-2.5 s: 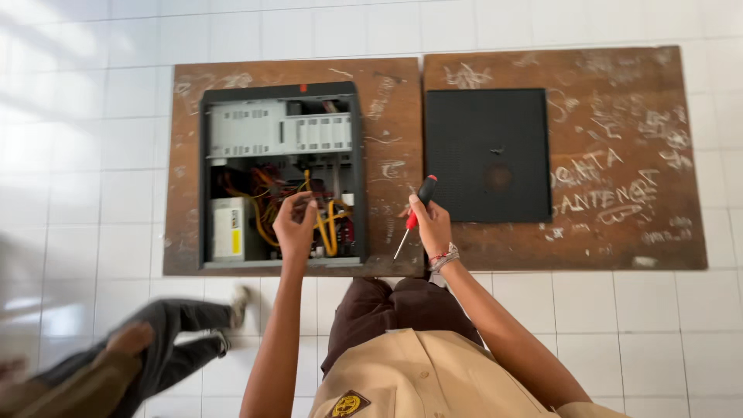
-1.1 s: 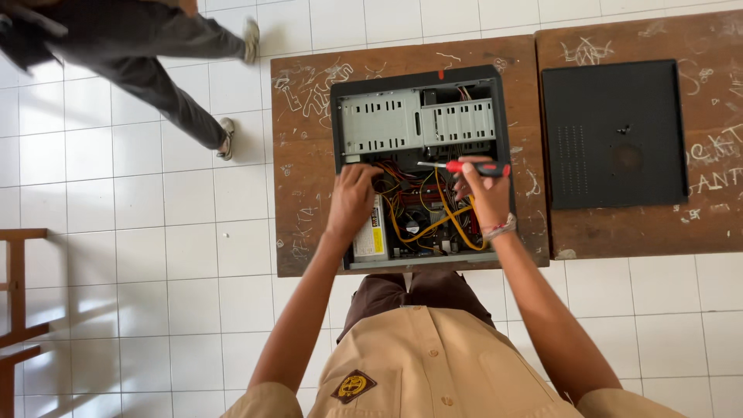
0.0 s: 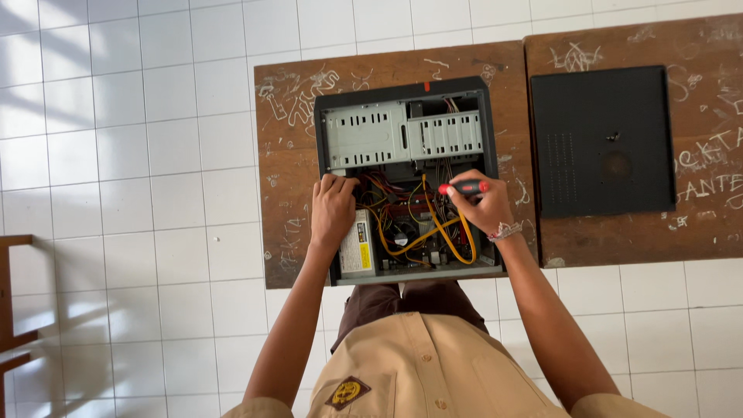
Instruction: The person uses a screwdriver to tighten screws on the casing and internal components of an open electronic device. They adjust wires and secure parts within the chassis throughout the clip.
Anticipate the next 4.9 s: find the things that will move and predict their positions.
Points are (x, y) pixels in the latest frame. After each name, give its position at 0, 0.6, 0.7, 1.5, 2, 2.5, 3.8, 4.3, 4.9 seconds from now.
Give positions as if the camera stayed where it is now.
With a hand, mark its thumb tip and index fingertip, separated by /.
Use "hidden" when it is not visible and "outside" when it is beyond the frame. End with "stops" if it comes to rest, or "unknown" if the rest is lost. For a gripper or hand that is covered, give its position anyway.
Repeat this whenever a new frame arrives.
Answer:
red and black screwdriver: (455, 189) (446, 186) (452, 183) (433, 204) (424, 204) (423, 207) (438, 208) (420, 216) (413, 229)
left hand: (347, 194)/(357, 185) (348, 192)/(357, 184) (347, 192)/(357, 184) (347, 188)/(356, 182) (346, 188)/(355, 182) (344, 187)/(354, 181) (366, 194)/(365, 192) stops
right hand: (449, 187)/(450, 183) (436, 186)/(439, 180) (440, 183)/(444, 176) (428, 204)/(430, 200) (424, 202)/(424, 202) (420, 205)/(422, 205) (430, 208)/(435, 206) (414, 216)/(413, 207) (404, 224)/(401, 220)

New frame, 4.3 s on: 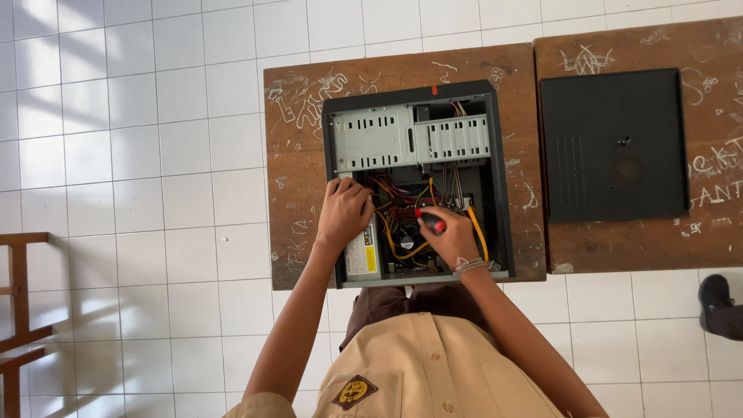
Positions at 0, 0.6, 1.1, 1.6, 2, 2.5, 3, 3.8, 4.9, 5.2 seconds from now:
red and black screwdriver: (427, 221) (419, 233) (419, 237) (417, 237) (419, 236) (437, 210) (393, 127) (387, 132) (328, 136) (338, 127)
left hand: (370, 196)/(370, 196) (370, 195)/(370, 197) (371, 195)/(369, 198) (372, 198)/(363, 209) (372, 198)/(364, 208) (340, 190)/(337, 169) (341, 192)/(338, 165) (344, 190)/(338, 158) (347, 164)/(338, 151) (343, 147)/(344, 156)
right hand: (421, 220)/(420, 211) (410, 228)/(408, 223) (413, 234)/(408, 226) (411, 236)/(407, 226) (411, 234)/(408, 226) (426, 214)/(423, 206) (384, 128)/(388, 127) (372, 136)/(380, 132) (326, 152)/(334, 142) (323, 148)/(327, 106)

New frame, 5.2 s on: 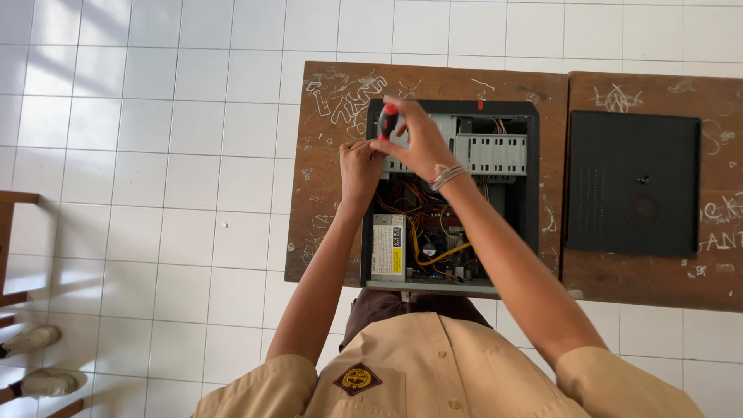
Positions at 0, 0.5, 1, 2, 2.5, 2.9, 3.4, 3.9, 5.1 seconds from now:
red and black screwdriver: (387, 125) (382, 129) (374, 127) (386, 127) (392, 123) (371, 134) (376, 138) (380, 128) (383, 139)
left hand: (383, 147)/(383, 156) (398, 152)/(385, 131) (385, 133)/(378, 128) (392, 145)/(387, 138) (391, 142)/(388, 138) (390, 144)/(373, 134) (388, 147)/(382, 142) (388, 142)/(380, 132) (384, 149)/(379, 144)
right hand: (375, 143)/(385, 103) (374, 130)/(368, 103) (367, 133)/(365, 113) (379, 130)/(374, 107) (378, 121)/(393, 109) (370, 138)/(364, 123) (383, 141)/(361, 130) (375, 133)/(371, 110) (371, 141)/(371, 128)

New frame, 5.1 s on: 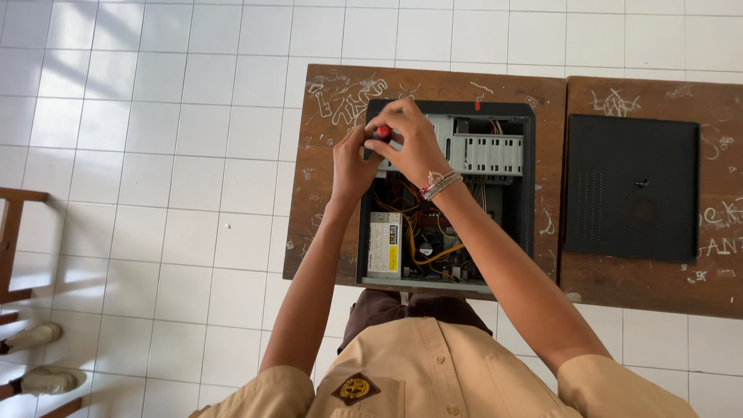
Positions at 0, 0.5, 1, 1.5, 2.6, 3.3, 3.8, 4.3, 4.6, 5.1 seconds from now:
right hand: (369, 137)/(368, 124) (385, 132)/(376, 110) (377, 132)/(364, 101) (379, 126)/(367, 113) (384, 135)/(366, 110) (375, 132)/(365, 116) (372, 139)/(368, 116) (376, 135)/(365, 117) (382, 131)/(369, 105) (379, 135)/(377, 107)

